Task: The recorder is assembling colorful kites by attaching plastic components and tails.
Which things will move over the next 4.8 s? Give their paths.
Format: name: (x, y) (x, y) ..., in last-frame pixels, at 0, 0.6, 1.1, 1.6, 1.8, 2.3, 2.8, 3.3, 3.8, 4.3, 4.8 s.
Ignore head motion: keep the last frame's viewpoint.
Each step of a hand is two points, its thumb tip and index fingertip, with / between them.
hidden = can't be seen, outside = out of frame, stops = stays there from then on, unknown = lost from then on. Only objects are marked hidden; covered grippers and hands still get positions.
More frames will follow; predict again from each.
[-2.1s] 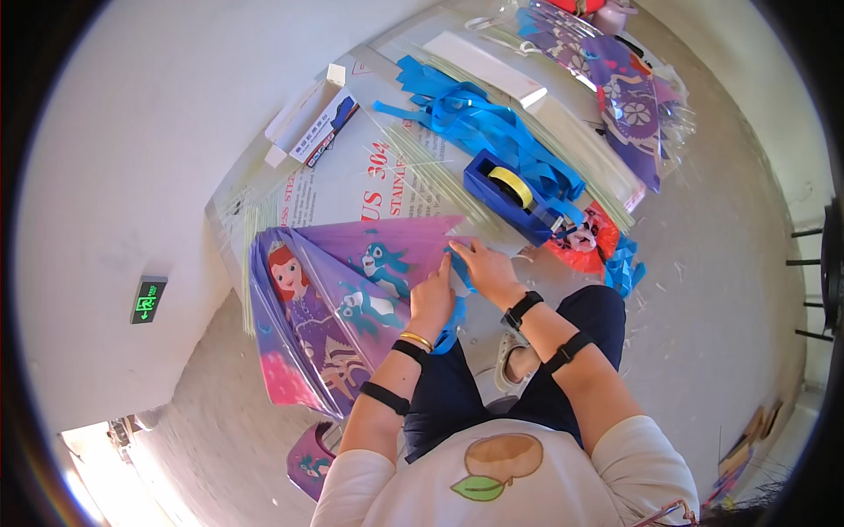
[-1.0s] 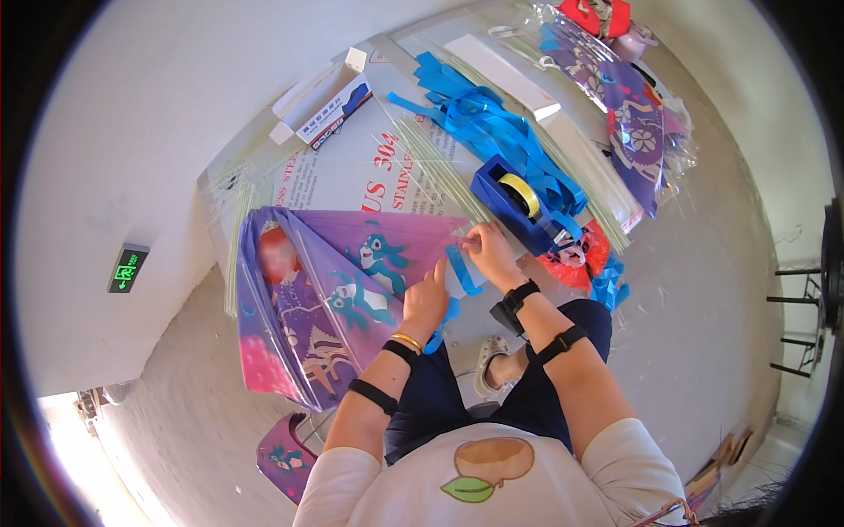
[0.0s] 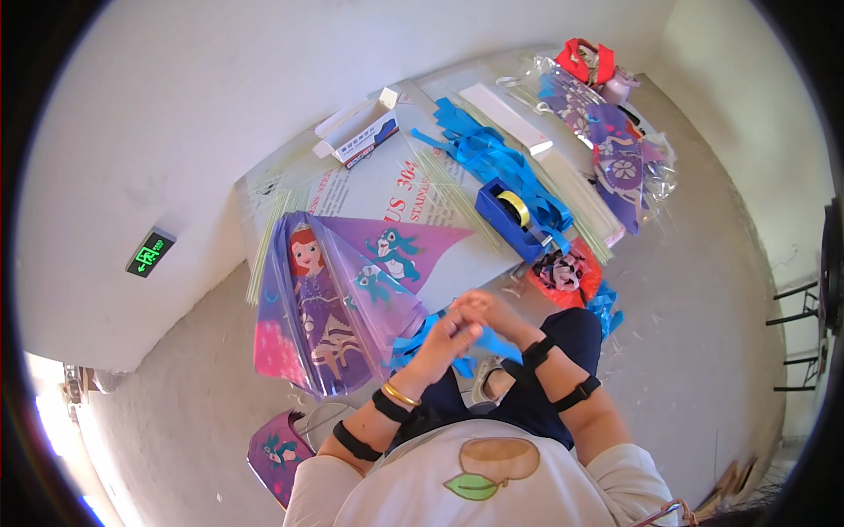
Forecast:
blue ribbon tail: (492, 344) (471, 283) (487, 271) (508, 281) (514, 266) (500, 310) (511, 316) (461, 334) (461, 277) (452, 291) (453, 296)
left hand: (478, 328)/(481, 326) (441, 284)/(465, 281) (461, 297)/(468, 274) (509, 326)/(487, 292) (523, 328)/(508, 294) (499, 333)/(508, 329) (501, 344)/(509, 339) (430, 303)/(444, 298) (437, 274)/(432, 273) (426, 301)/(434, 272) (431, 300)/(447, 264)
right hand: (461, 326)/(453, 322) (481, 299)/(475, 292) (482, 298)/(486, 296) (512, 289)/(518, 290) (495, 311)/(507, 305) (517, 324)/(516, 321) (519, 331)/(513, 324) (519, 293)/(513, 290) (476, 259)/(475, 262) (458, 270)/(460, 268) (457, 271)/(457, 271)

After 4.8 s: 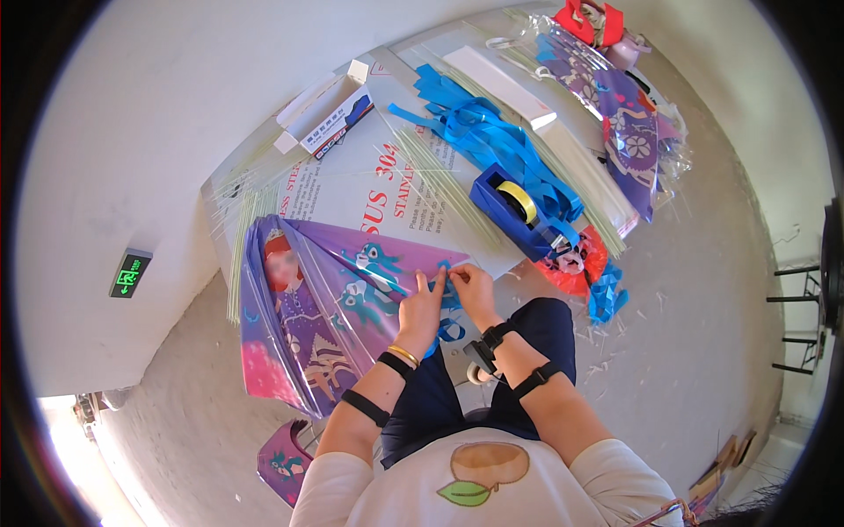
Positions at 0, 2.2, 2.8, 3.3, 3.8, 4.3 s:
piece of clear tape: hidden (551, 240) (553, 246) (546, 264) (451, 267) (448, 266)
right hand: (454, 273)/(453, 272) (558, 242)/(556, 248) (568, 250)/(565, 262) (542, 271)/(539, 272) (460, 270)/(447, 264) (461, 268)/(447, 265)

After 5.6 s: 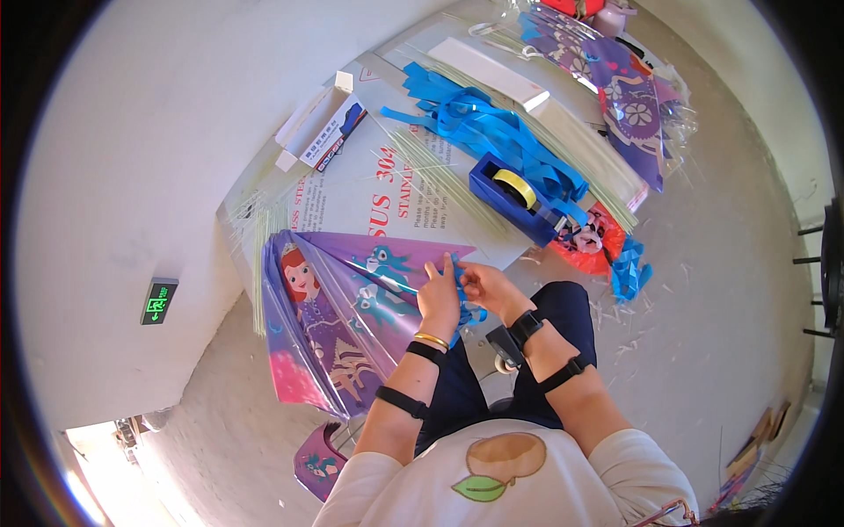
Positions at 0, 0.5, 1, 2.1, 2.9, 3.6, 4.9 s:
blue ribbon tail: (466, 300) (466, 287) (468, 301) (475, 268) stops
blue ribbon tail: hidden hidden hidden hidden (504, 371) (581, 374) (589, 351)
left hand: (444, 284)/(444, 254) (447, 289)/(443, 253) (448, 356)/(440, 324) (423, 357)/(423, 337) (432, 456)/(406, 405) (393, 373)/(399, 369) (370, 390)/(379, 383)
right hand: (468, 269)/(456, 263) (479, 273)/(472, 259) (462, 247)/(466, 236) (467, 215)/(469, 211) (488, 392)/(474, 393) (600, 345)/(587, 349) (600, 326)/(588, 329)

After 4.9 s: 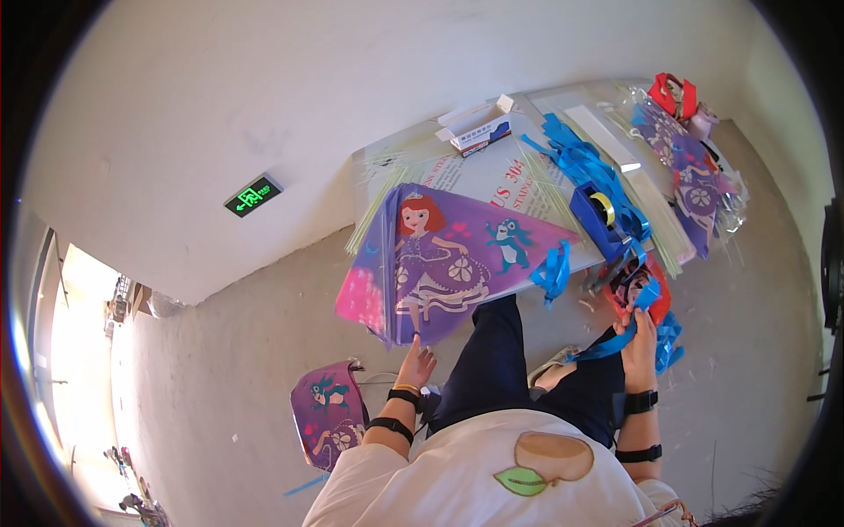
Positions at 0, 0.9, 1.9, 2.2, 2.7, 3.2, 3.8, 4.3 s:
purple princess kite: (435, 258) (466, 233) (465, 238) (464, 235) (454, 245) stops
blue ribbon tail: (553, 273) (553, 273) (553, 273) (553, 273) (553, 273) (553, 273) (553, 259) (552, 255)
blue ribbon tail: (629, 329) (642, 363) (593, 305) (573, 296) (525, 294) (510, 295) (566, 234) (559, 233)
left hand: (422, 338)/(427, 343) (508, 258)/(512, 256) (458, 311)/(460, 288) (393, 298)/(388, 284) (339, 304)/(333, 300) (347, 301)/(343, 298) (348, 305)/(345, 301) (347, 309)/(344, 306)
right hand: (641, 309)/(632, 309) (659, 342)/(650, 341) (598, 292)/(587, 296) (576, 281)/(566, 287) (524, 299)/(519, 301) (514, 287)/(508, 288) (572, 221)/(571, 225) (563, 217)/(551, 212)

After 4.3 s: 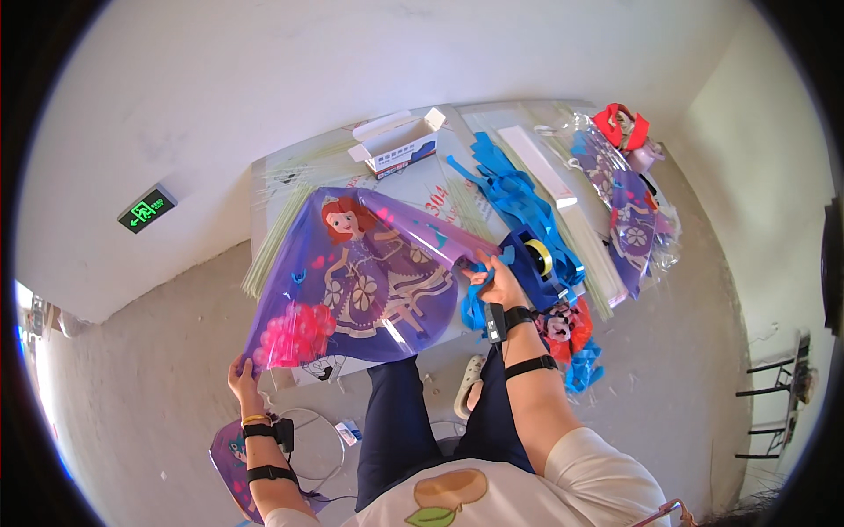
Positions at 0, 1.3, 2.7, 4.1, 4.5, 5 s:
purple princess kite: (363, 277) (375, 277) (386, 282) stops
blue ribbon tail: (475, 298) (479, 261) (483, 275) stops
blue ribbon tail: (484, 274) (480, 285) (468, 355) (318, 445) (277, 452) (326, 411)
left hand: (248, 357)/(244, 354) (269, 355)/(268, 351) (297, 363)/(292, 352) (256, 433)/(271, 427) (249, 432)/(270, 424) (331, 411)/(341, 410)
right hand: (490, 256)/(476, 250) (472, 285)/(459, 278) (474, 367)/(464, 361) (373, 466)/(360, 454) (388, 422)/(385, 403) (340, 409)/(343, 405)

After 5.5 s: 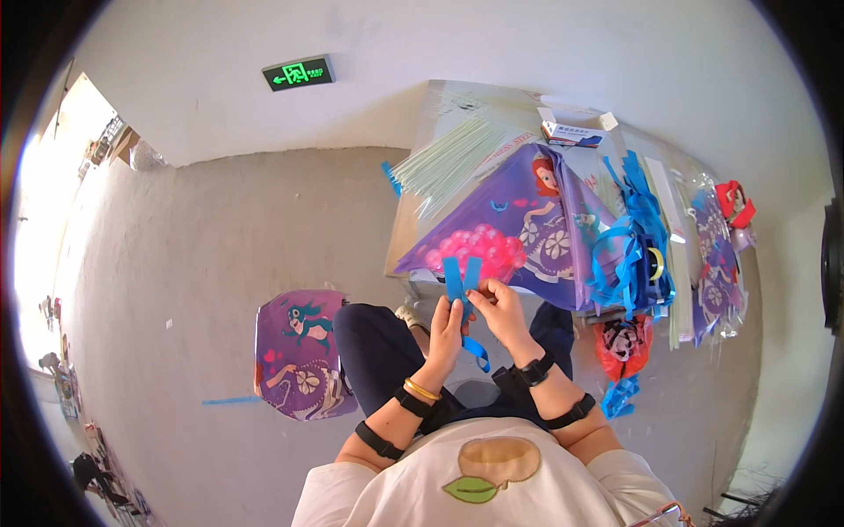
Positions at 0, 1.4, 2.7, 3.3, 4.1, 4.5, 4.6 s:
blue ribbon tail: (462, 287) (440, 289) (429, 290) (430, 289) (425, 295) stops
left hand: (460, 301)/(466, 303) (428, 297)/(430, 271) (420, 295)/(422, 270) stops
right hand: (472, 292)/(474, 295) (445, 275)/(436, 260) (631, 292)/(632, 294) (657, 296)/(656, 297) (656, 308)/(655, 314) (658, 317)/(649, 319) (655, 314)/(645, 315)

